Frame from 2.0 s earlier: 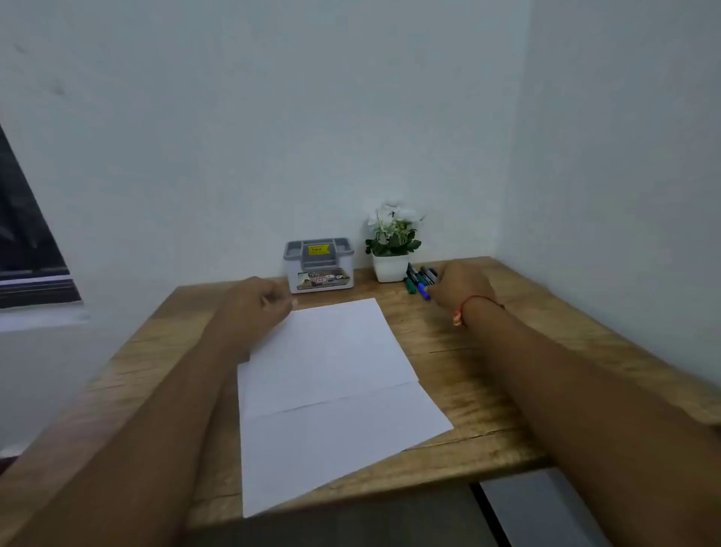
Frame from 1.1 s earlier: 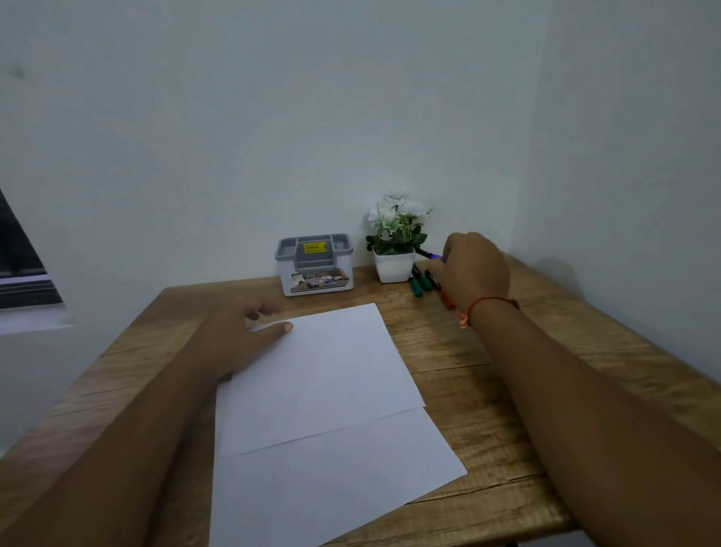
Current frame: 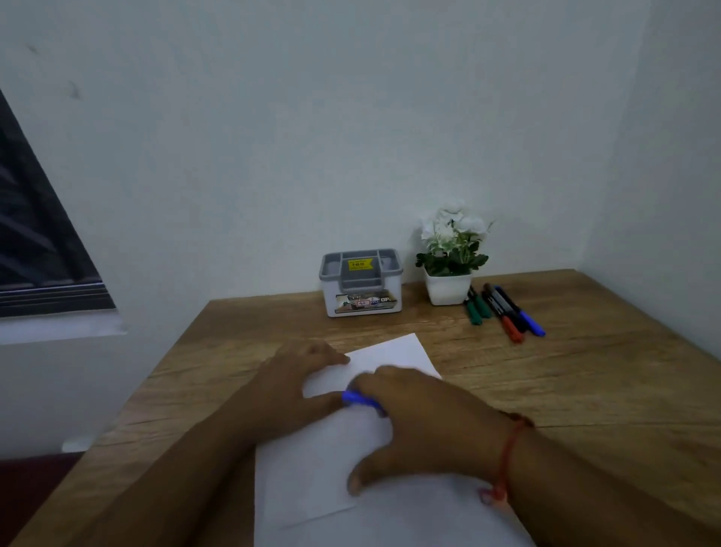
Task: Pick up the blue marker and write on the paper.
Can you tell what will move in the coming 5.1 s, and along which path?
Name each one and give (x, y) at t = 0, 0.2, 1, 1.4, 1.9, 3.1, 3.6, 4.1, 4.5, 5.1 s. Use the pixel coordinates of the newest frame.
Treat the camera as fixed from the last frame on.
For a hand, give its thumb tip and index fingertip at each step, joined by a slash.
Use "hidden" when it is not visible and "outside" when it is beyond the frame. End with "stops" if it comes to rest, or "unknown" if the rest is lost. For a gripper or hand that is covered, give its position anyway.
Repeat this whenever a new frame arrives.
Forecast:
black marker with blue end: (372, 404) (364, 414) (400, 414) (367, 368) (351, 361) (337, 423) (333, 429) (329, 425) (336, 376) (318, 382)
blue marker cap: (357, 398) (354, 414) (385, 410) (345, 362) (326, 353) hidden (269, 395) (261, 390) (254, 387) (254, 385)
white paper sheets: (355, 453) (348, 457) (370, 468) (368, 460) (359, 466) (395, 452) (398, 448) (395, 451) (387, 468) (387, 468)
left hand: (353, 396)/(352, 358) (341, 390)/(339, 352) (321, 419)/(314, 376) (326, 391)/(307, 362) (320, 351)/(320, 345) (276, 470)/(319, 380) (285, 459)/(318, 378) (288, 434)/(317, 380) (278, 432)/(308, 387) (270, 418)/(298, 391)
right hand: (344, 478)/(343, 404) (362, 524)/(334, 398) (400, 518)/(362, 403) (353, 374)/(369, 383) (322, 361)/(331, 373) (306, 416)/(317, 403) (306, 428)/(313, 406) (303, 415)/(300, 399) (300, 393)/(296, 403) (286, 415)/(278, 413)

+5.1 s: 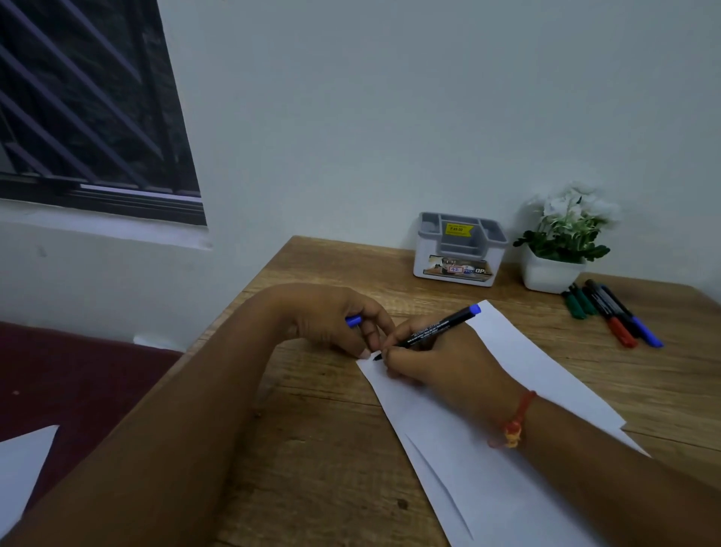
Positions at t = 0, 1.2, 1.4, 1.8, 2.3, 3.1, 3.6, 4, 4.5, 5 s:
right hand: (388, 357)/(381, 353) (390, 353)/(384, 355) (387, 355)/(384, 356) (392, 348)/(391, 355) (392, 352)/(388, 353) (394, 351)/(391, 354) (399, 346)/(396, 352) (402, 347)/(393, 350) (401, 347)/(394, 351) (404, 345)/(400, 349)

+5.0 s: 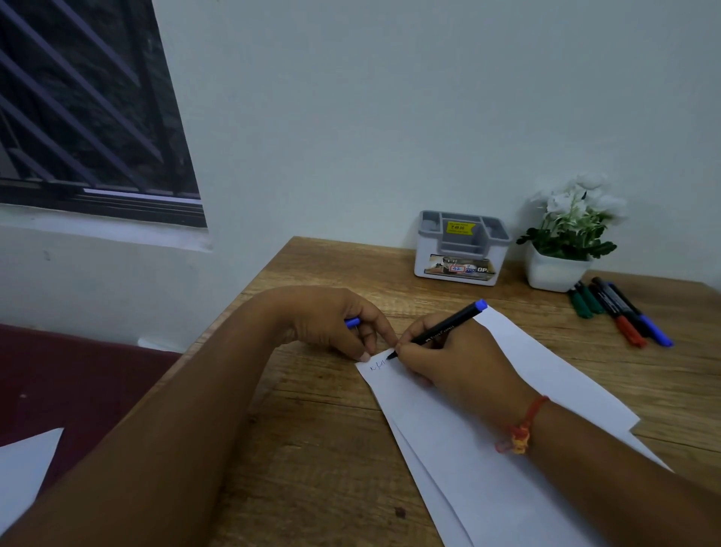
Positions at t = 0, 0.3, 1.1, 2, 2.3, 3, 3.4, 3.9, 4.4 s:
black marker with blue end: (439, 329) (440, 330) (441, 329) (443, 327) (444, 329) (448, 328) (448, 326) (449, 325) (452, 320)
right hand: (402, 347)/(399, 351) (405, 347)/(402, 354) (402, 347)/(399, 352) (407, 346)/(404, 353) (404, 348)/(404, 353) (411, 347)/(406, 351) (411, 346)/(409, 352) (415, 343)/(411, 349) (416, 339)/(416, 346)

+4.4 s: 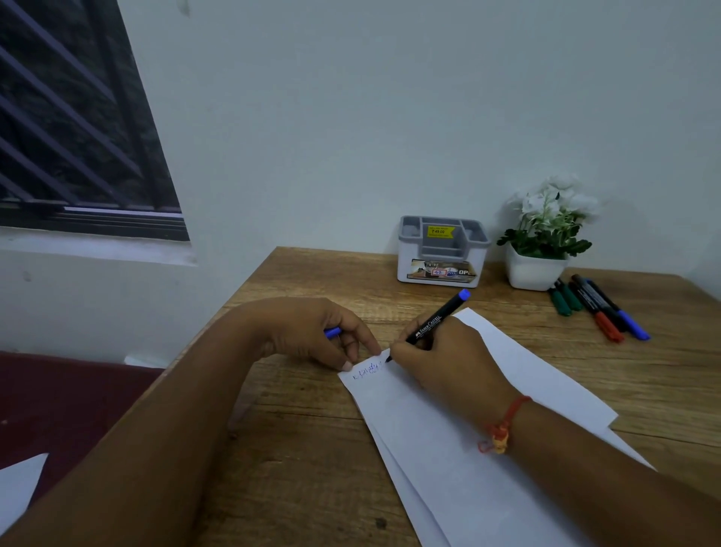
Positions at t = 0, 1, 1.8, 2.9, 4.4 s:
black marker with blue end: (431, 324) (428, 319) (431, 320) (447, 308) (453, 296)
blue marker cap: (332, 333) (332, 332) (333, 332) (334, 327) (394, 281)
left hand: (351, 368)/(380, 352) (349, 368)/(379, 351) (350, 368)/(380, 350) (355, 359)/(380, 342) (386, 267)/(391, 275)
right hand: (397, 345)/(398, 352) (393, 341)/(402, 352) (397, 343)/(406, 352) (408, 325)/(409, 333) (430, 288)/(425, 293)

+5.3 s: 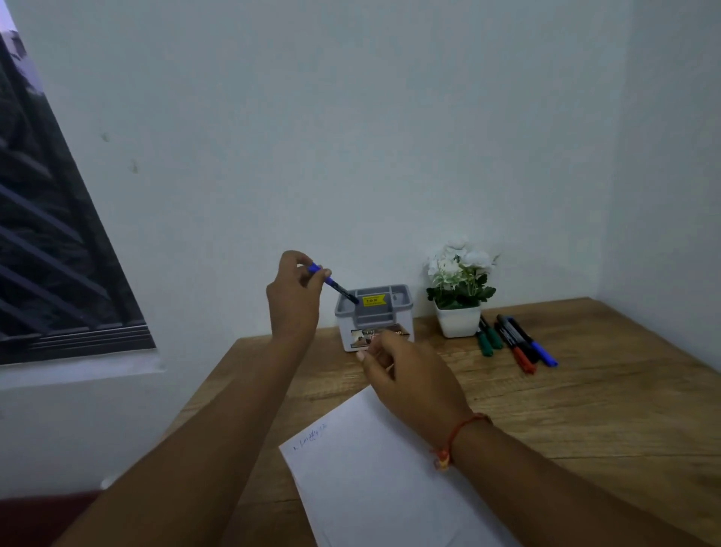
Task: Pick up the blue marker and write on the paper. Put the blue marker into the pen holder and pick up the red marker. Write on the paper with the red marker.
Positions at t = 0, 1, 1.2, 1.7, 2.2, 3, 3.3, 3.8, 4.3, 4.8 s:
black marker with blue end: (335, 285) (342, 309) stops
blue marker cap: (319, 273) (340, 301) stops
black marker with red end: (514, 347) (514, 347) hidden hidden hidden (420, 317) (404, 346) (395, 357) (394, 355) (369, 415)
red marker cap: (524, 361) (524, 361) hidden hidden hidden (385, 333) (356, 363) (352, 373) (333, 379) (293, 394)
left hand: (324, 270)/(311, 267) (345, 310)/(332, 288) (343, 348)/(340, 342) (342, 371)/(343, 368) (344, 373)/(348, 369) (355, 351)/(359, 353) (358, 371)/(357, 362) (351, 381)/(346, 375) (328, 380)/(338, 372) (313, 420)/(316, 403)
right hand: (361, 349)/(369, 358) (397, 326)/(403, 339) (465, 322)/(467, 329) (519, 343)/(515, 335) (513, 340)/(514, 328) (407, 318)/(401, 326) (368, 350)/(370, 352) (361, 354)/(351, 356) (371, 323)/(351, 359) (341, 449)/(340, 418)

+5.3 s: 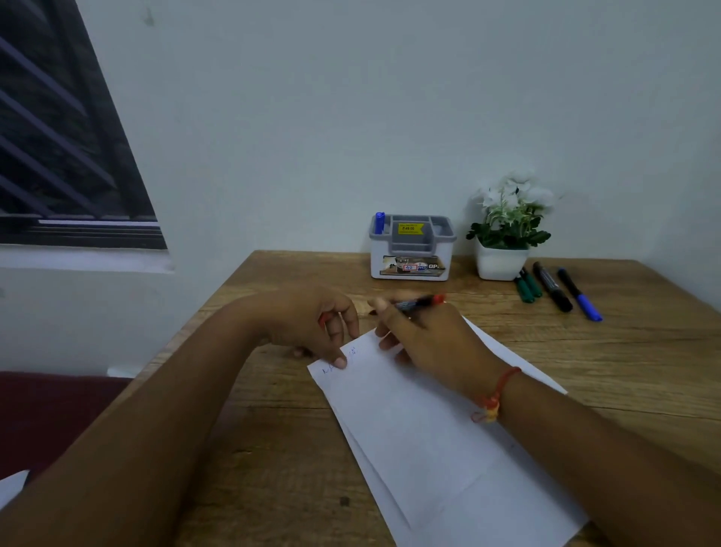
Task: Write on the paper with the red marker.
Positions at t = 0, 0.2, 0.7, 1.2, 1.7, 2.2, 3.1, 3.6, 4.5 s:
black marker with red end: (409, 306) (409, 317) (410, 319) (407, 323) (413, 319) (407, 319) (410, 317) stops
left hand: (344, 362)/(355, 337) (345, 364)/(355, 338) (347, 362)/(370, 330) stops
right hand: (378, 305)/(372, 313) (378, 322)/(374, 332) (378, 339)/(373, 335) (377, 345)/(372, 341) (380, 331)/(376, 333) (381, 338)/(374, 338) (383, 336)/(382, 338) stops

